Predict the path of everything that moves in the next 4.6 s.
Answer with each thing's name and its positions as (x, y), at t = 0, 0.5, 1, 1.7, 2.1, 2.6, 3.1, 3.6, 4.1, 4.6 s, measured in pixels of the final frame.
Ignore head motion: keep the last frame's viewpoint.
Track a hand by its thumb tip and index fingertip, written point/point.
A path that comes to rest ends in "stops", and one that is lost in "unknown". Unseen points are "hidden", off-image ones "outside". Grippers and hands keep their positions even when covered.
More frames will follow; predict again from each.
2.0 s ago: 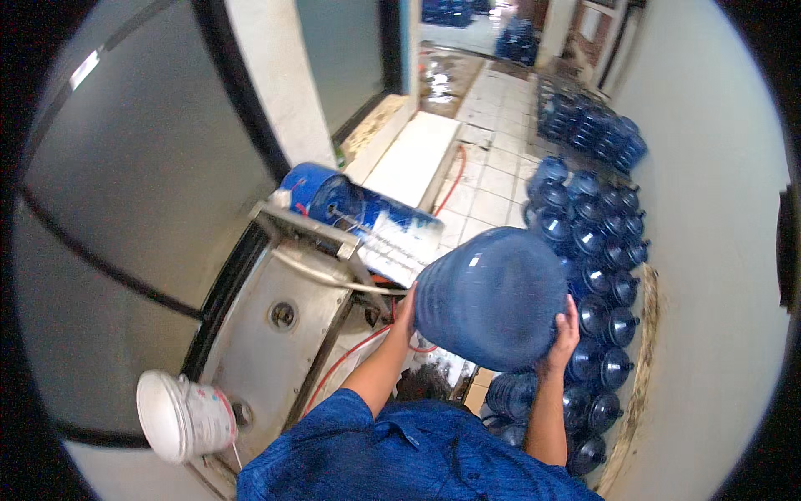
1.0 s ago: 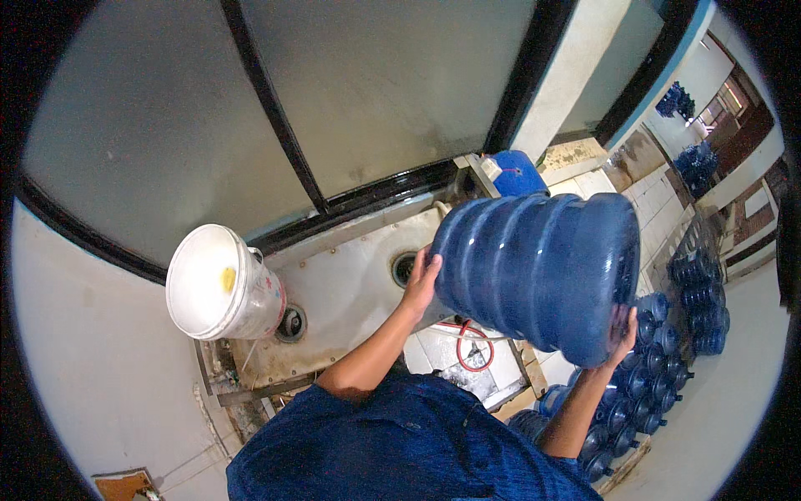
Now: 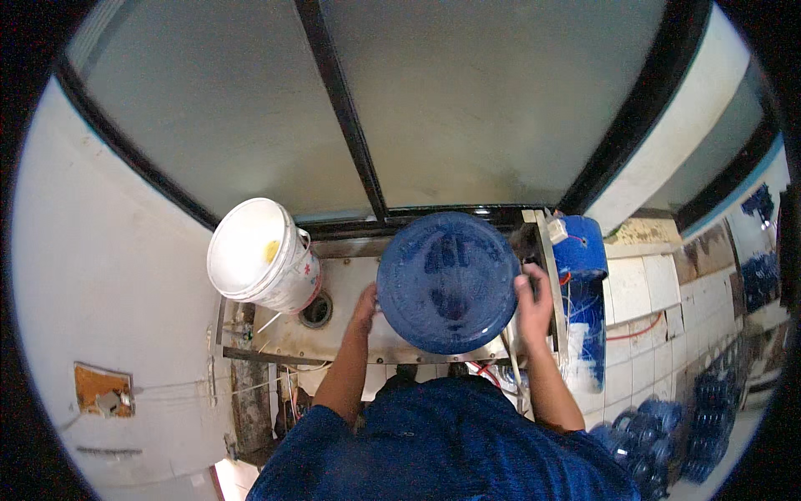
blue water jug: (448, 283) (451, 282) (451, 281) (464, 280) (481, 300) (481, 300) (452, 292) (440, 296) (435, 296) (423, 296)
white hose: (511, 357) (511, 357) (511, 357) (511, 357) (511, 357) (511, 357) (510, 328) (537, 313) (544, 329) (482, 364)
left hand: (377, 283)/(384, 284) (470, 205)/(437, 212) (495, 226)/(467, 217) (504, 226)/(465, 214) (515, 424)/(504, 390) (509, 365)/(504, 350) (461, 296)/(448, 273) (461, 297)/(448, 274) (443, 309)/(438, 271) (396, 301)/(387, 249)
right hand: (517, 279)/(527, 268) (552, 249)/(554, 263) (553, 279)/(553, 289) (555, 277)/(550, 288) (554, 276)/(547, 294) (566, 268)/(566, 273) (501, 266)/(509, 260) (540, 296)/(529, 308) (568, 354)/(554, 361) (500, 392)/(499, 380)

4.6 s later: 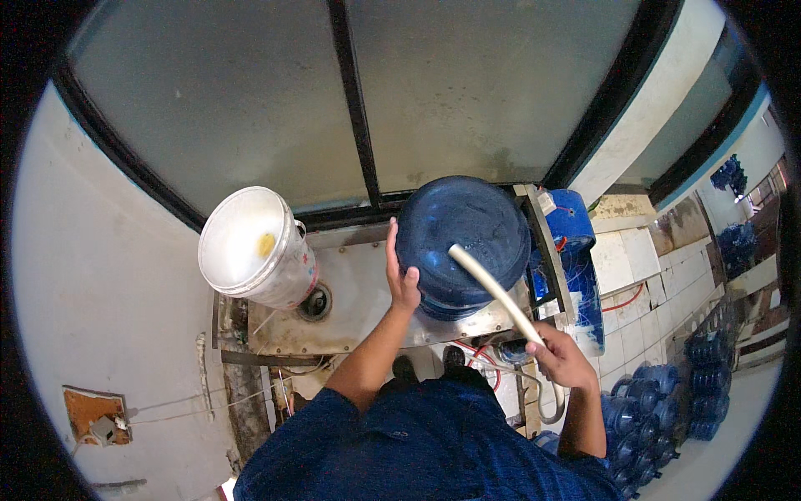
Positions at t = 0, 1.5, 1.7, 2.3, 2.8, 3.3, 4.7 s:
white hose: (516, 313) (598, 264) (615, 239) (589, 275) (558, 287) (560, 313) (536, 269)
left hand: (416, 270)/(397, 223) (399, 236)/(396, 220) (396, 240)/(396, 220) (403, 256)/(400, 224) (413, 237)/(404, 214) (481, 241)/(491, 218) (500, 241)/(500, 221)
right hand: (527, 348)/(521, 339) (597, 300)/(587, 279) (597, 266)/(586, 250) (591, 304)/(582, 288) (557, 314)/(549, 297) (489, 230)/(479, 208) (433, 189)/(454, 180)

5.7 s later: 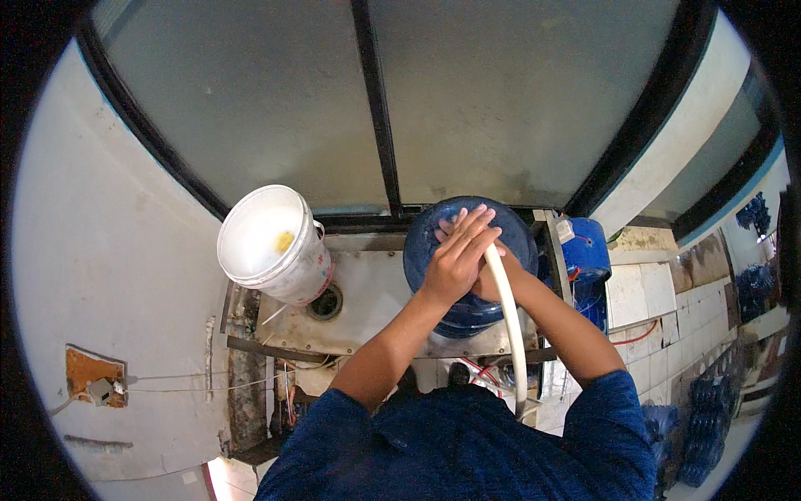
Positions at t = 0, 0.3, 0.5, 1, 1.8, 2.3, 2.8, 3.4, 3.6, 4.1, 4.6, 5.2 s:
white hose: (512, 316) (529, 308) (525, 305) (474, 263) (466, 277) (456, 278) (445, 267) (453, 272) (450, 274) (453, 276) (476, 274) (462, 260)
left hand: (497, 249)/(497, 228) (490, 245)/(497, 220) (481, 244)/(445, 201) (407, 277)/(407, 245) (407, 256)/(420, 244) (426, 232)/(428, 213) (398, 239)/(416, 225) (406, 234)/(427, 226) (428, 285)/(409, 249) (416, 278)/(428, 268) (433, 263)/(444, 229) (421, 256)/(433, 237)
right hand: (456, 266)/(452, 228) (504, 230)/(499, 217) (483, 250)/(488, 221) (468, 273)/(458, 252) (468, 288)/(448, 266) (462, 288)/(442, 263) (448, 278)/(430, 251) (454, 284)/(437, 256) (454, 286)/(437, 258) (457, 286)/(440, 258) (479, 287)/(465, 256) (464, 276)/(451, 248)

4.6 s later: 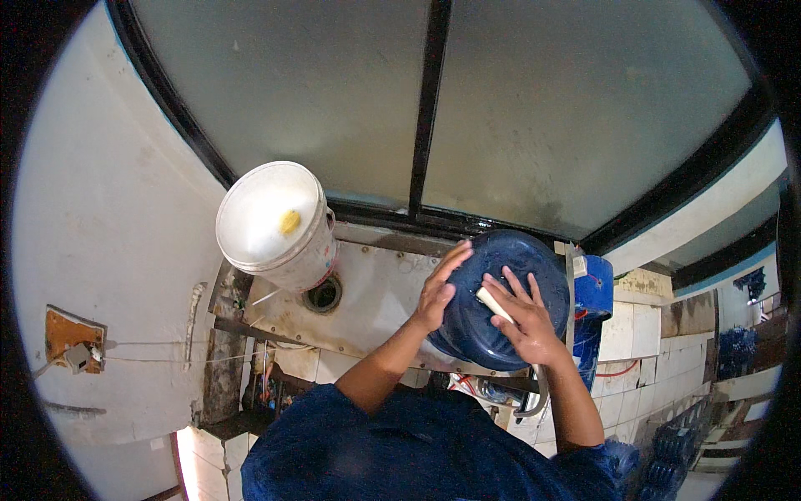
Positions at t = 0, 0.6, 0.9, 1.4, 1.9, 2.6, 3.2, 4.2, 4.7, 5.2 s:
white hose: (496, 307) (483, 289) (477, 296) (464, 295) (465, 296) (475, 304) (470, 305) (468, 299) (469, 298) (459, 292)
left hand: (454, 289)/(468, 250) (439, 274)/(451, 253) (427, 266)/(448, 256) (454, 236)/(472, 216) (435, 264)/(448, 262) (443, 280)/(447, 265) (433, 278)/(450, 262) (442, 263)/(461, 266) (445, 265)/(462, 267) (433, 277)/(446, 273)
right hand: (496, 320)/(487, 286) (483, 307)/(474, 274) (476, 310)/(467, 277) (465, 309)/(454, 276) (466, 313)/(459, 276) (474, 318)/(466, 283) (468, 318)/(459, 286) (469, 312)/(458, 279) (469, 312)/(459, 278) (460, 307)/(452, 273)

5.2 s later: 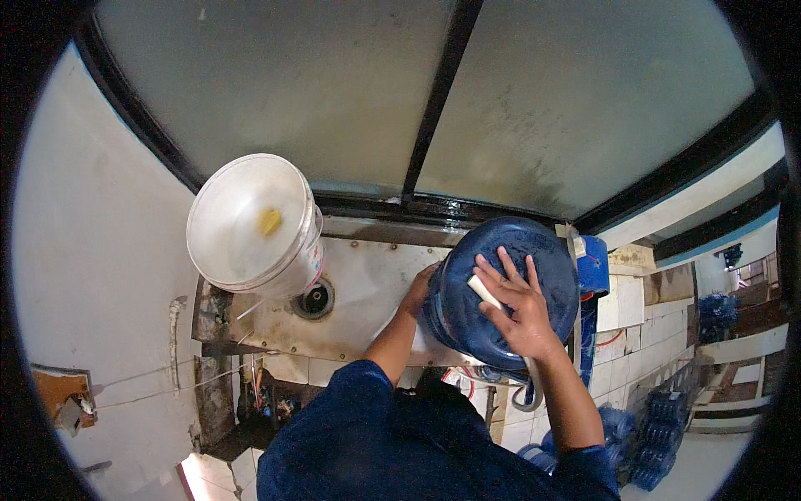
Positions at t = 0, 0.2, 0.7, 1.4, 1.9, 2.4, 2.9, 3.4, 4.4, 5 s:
white hose: (484, 292) (489, 296) (486, 299) (490, 303) (488, 295) (499, 296) (498, 293) (496, 296) (491, 295) (502, 273)
left hand: (432, 267)/(443, 261) (431, 284)/(439, 275) (424, 293)/(431, 280) (451, 264)/(468, 267) (434, 278)/(446, 276) (448, 317)/(438, 278) (437, 318)/(427, 301) (437, 265)/(458, 256) (469, 305)/(453, 256) (447, 252)/(462, 243)
right hand: (486, 308)/(475, 272) (488, 312)/(478, 276) (487, 313)/(474, 279) (493, 317)/(479, 284) (488, 310)/(472, 277) (499, 310)/(486, 278) (498, 306)/(486, 273) (497, 306)/(483, 272) (493, 308)/(481, 276) (496, 287)/(495, 246)

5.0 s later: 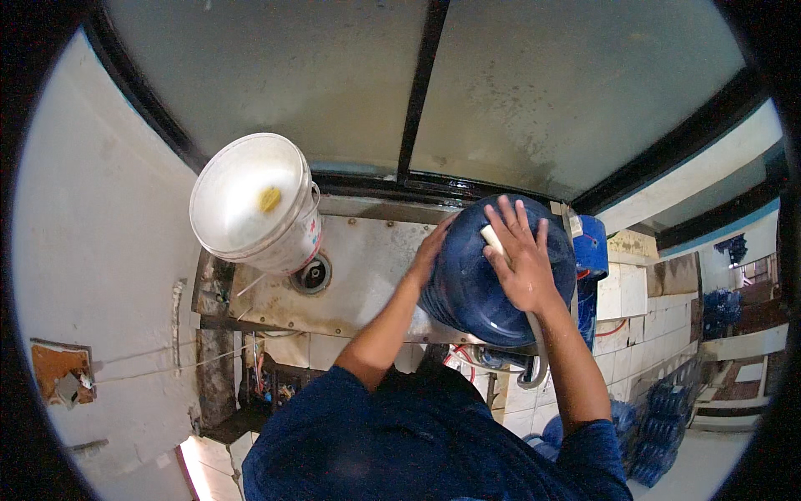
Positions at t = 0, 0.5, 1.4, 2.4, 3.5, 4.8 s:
white hose: (493, 240) (488, 253) stops
left hand: (442, 225)/(459, 219) (486, 206)/(498, 190) (439, 243)/(451, 233) (449, 226)/(466, 231) (472, 203)/(492, 190) (461, 223)/(479, 229)
right hand: (487, 254)/(487, 214) (487, 263)/(480, 233) stops

